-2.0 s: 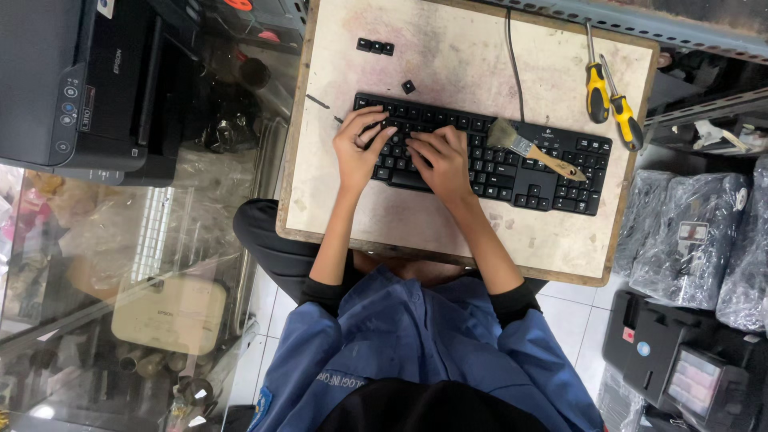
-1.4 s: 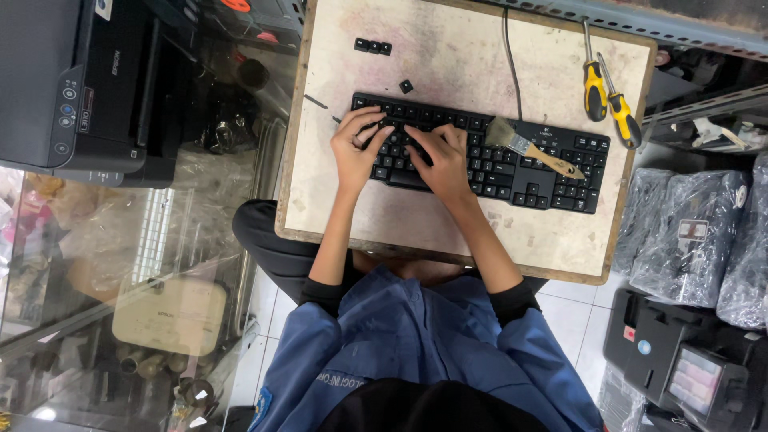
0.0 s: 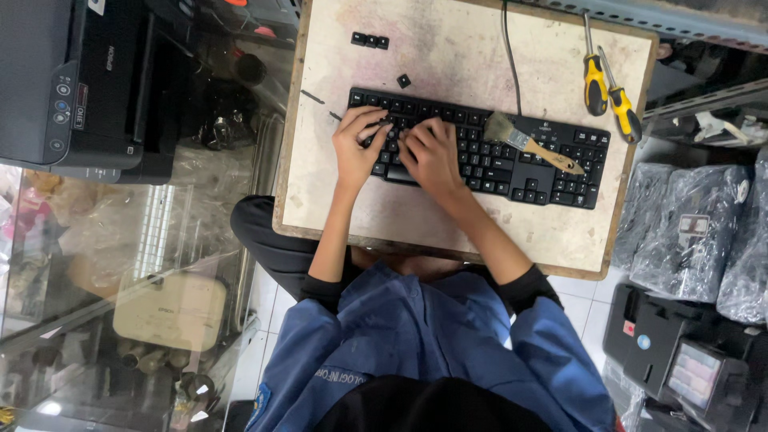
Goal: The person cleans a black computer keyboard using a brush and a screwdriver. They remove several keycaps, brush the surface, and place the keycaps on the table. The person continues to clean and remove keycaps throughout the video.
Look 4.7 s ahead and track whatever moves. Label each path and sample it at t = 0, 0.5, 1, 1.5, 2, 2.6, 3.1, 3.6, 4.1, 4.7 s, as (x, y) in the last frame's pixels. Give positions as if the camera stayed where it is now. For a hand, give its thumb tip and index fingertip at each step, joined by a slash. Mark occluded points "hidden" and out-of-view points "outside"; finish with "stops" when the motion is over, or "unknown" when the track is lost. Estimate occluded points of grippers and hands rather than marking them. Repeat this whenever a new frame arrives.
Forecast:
black computer keyboard: (476, 149) (476, 149) (476, 149) (476, 149) (476, 149) (476, 149) (471, 152) (471, 151) (462, 155) (460, 159)
left hand: (389, 122)/(388, 109) (390, 127)/(391, 113) (394, 141)/(389, 108) (380, 130)/(383, 105) (348, 116)/(345, 108) (353, 116)/(354, 110) (366, 123)/(353, 101) (373, 125)/(352, 98) (363, 108)/(339, 87) (391, 52)/(392, 30)
right hand: (397, 136)/(403, 141) (401, 147)/(408, 149) (401, 139)/(393, 132) (399, 132)/(391, 123) (392, 134)/(388, 132) (382, 138)/(383, 139) (494, 151)/(504, 137) (540, 153)/(555, 130) (533, 158)/(546, 137) (534, 156)/(547, 136)

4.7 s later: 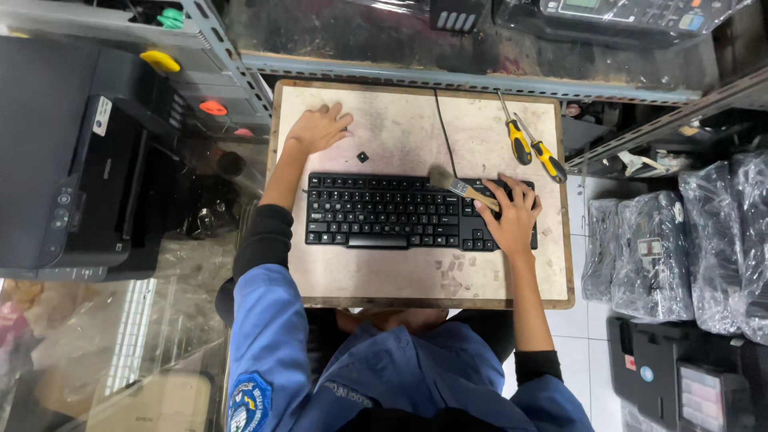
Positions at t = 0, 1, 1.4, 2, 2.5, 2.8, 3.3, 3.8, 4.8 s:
black computer keyboard: (420, 212) (413, 230) (416, 236) (424, 224) stops
wooden-handled paintbrush: (466, 191) (469, 190) (492, 188) (521, 191) (516, 195) (515, 195) (457, 213) (482, 230) (460, 254)
black keycap: hidden hidden hidden hidden hidden (395, 196) (396, 206) (434, 238) (405, 240)
left hand: (348, 135)/(347, 119) (282, 149)/(301, 165) (275, 162)/(298, 174) (296, 147)/(306, 161) (421, 203)/(405, 205) (414, 194)/(409, 190) (389, 210)/(396, 194) (434, 244)/(435, 228) (408, 238)/(406, 223)
right hand: (477, 200)/(484, 182) (483, 209)/(485, 201) (502, 207)/(503, 204) (520, 212)/(528, 210) (516, 212)/(524, 210) (516, 214)/(523, 211) (471, 225)/(495, 212) (492, 228)/(496, 224) (439, 248)/(432, 242)

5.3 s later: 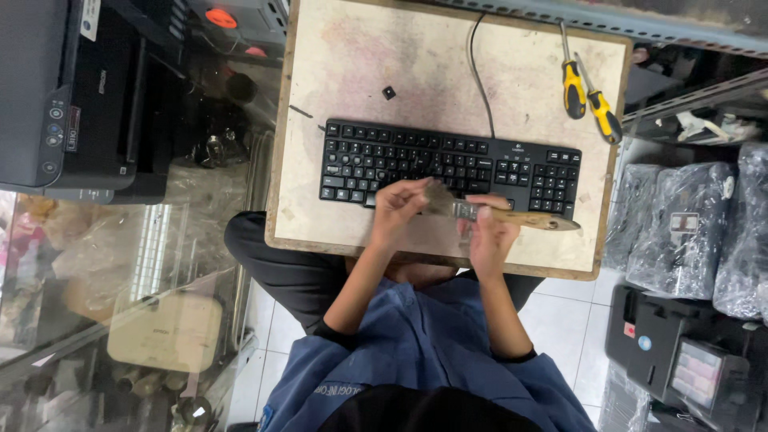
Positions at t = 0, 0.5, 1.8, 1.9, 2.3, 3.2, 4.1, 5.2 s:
wooden-handled paintbrush: (494, 215) (515, 193) (546, 185) (547, 186) (545, 185) (543, 184) (543, 185) (539, 176)
black keycap: (427, 192) (431, 193) (354, 157) (353, 154) (353, 154) (356, 159) hidden hidden
left hand: (430, 195)/(428, 179) (433, 200)/(425, 182) (361, 162)/(357, 144) (356, 162)/(354, 142) (355, 162)/(355, 149) (356, 167)/(356, 169) (361, 166)/(356, 171) (369, 153)/(366, 151)
right hand: (482, 207)/(468, 203) (510, 187)/(504, 177) (545, 175)/(541, 165) (546, 175)/(541, 167) (544, 174)/(539, 165) (542, 174)/(538, 166) (542, 175)/(538, 166) (533, 164)/(533, 155)

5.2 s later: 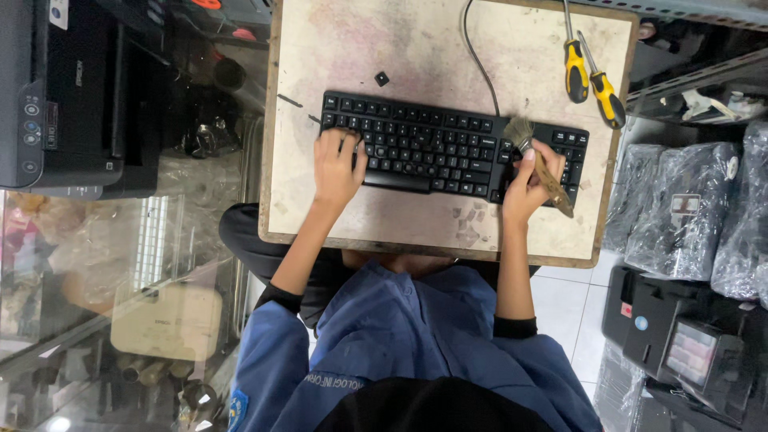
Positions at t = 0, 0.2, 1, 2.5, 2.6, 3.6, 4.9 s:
wooden-handled paintbrush: (539, 166) (541, 162) (541, 163) (518, 170) (529, 168) (537, 174) (536, 173)
black keycap: hidden hidden (407, 109) (399, 147) (367, 135) (342, 127) (345, 133)
left hand: (362, 143)/(359, 141) (403, 141)/(397, 119) (398, 112)/(418, 96) (398, 150)/(397, 133) (370, 139)/(368, 124) (348, 133)/(346, 120) (354, 138)/(345, 136)
right hand: (533, 153)/(534, 143) (535, 148)/(534, 140) (535, 151)/(538, 141) (504, 159)/(507, 149) (517, 158)/(521, 149) (532, 164)/(535, 153) (530, 163)/(533, 154)

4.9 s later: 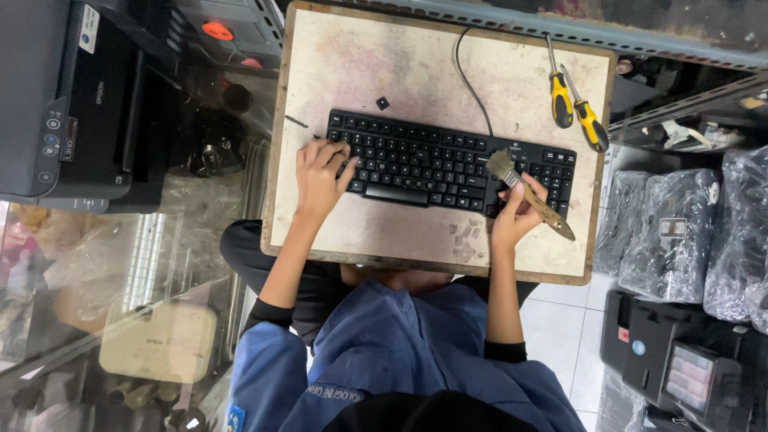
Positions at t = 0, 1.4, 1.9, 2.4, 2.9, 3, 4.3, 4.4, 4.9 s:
black keycap: hidden hidden hidden hidden hidden (428, 159) (330, 148) stops
left hand: (357, 158)/(349, 156) (359, 153)/(352, 156) (356, 156)/(351, 156) (415, 170)/(422, 160) (419, 161)/(430, 158) (422, 158)/(430, 155) (339, 153)/(329, 139) (332, 151)/(330, 137) (334, 154)/(335, 160)
right hand: (522, 184)/(525, 175) (522, 185)/(526, 176) (523, 186)/(526, 177) (522, 187)/(526, 177) (521, 188)/(525, 179) (520, 188)/(525, 179) (506, 178)/(509, 168) (512, 183)/(513, 172) (504, 184)/(504, 173)

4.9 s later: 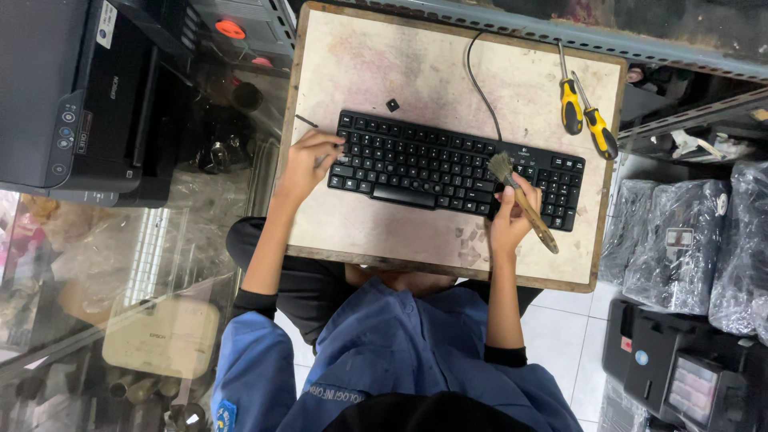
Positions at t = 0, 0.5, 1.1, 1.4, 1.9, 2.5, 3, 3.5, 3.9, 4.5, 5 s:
wooden-handled paintbrush: (523, 200) (520, 199) (525, 136) (527, 108) (506, 113) stops
left hand: (343, 152)/(343, 158) (355, 157)/(344, 159) (362, 159)/(354, 156) (345, 157)/(348, 155) (333, 153)/(339, 147) (327, 148)/(333, 143) (333, 139)/(331, 141) (336, 137)/(331, 144) (336, 138)/(331, 145) (335, 144)/(337, 143) (334, 144)/(337, 143)
right hand: (512, 187)/(513, 176) (510, 186)/(512, 175) (555, 119)/(553, 112) (534, 110)/(539, 98) (365, 142)/(357, 136) (339, 151)/(337, 149) (336, 147)/(341, 151) (339, 149)/(343, 155) (340, 152)/(343, 155) (564, 108)/(585, 92) (562, 117)/(567, 114)

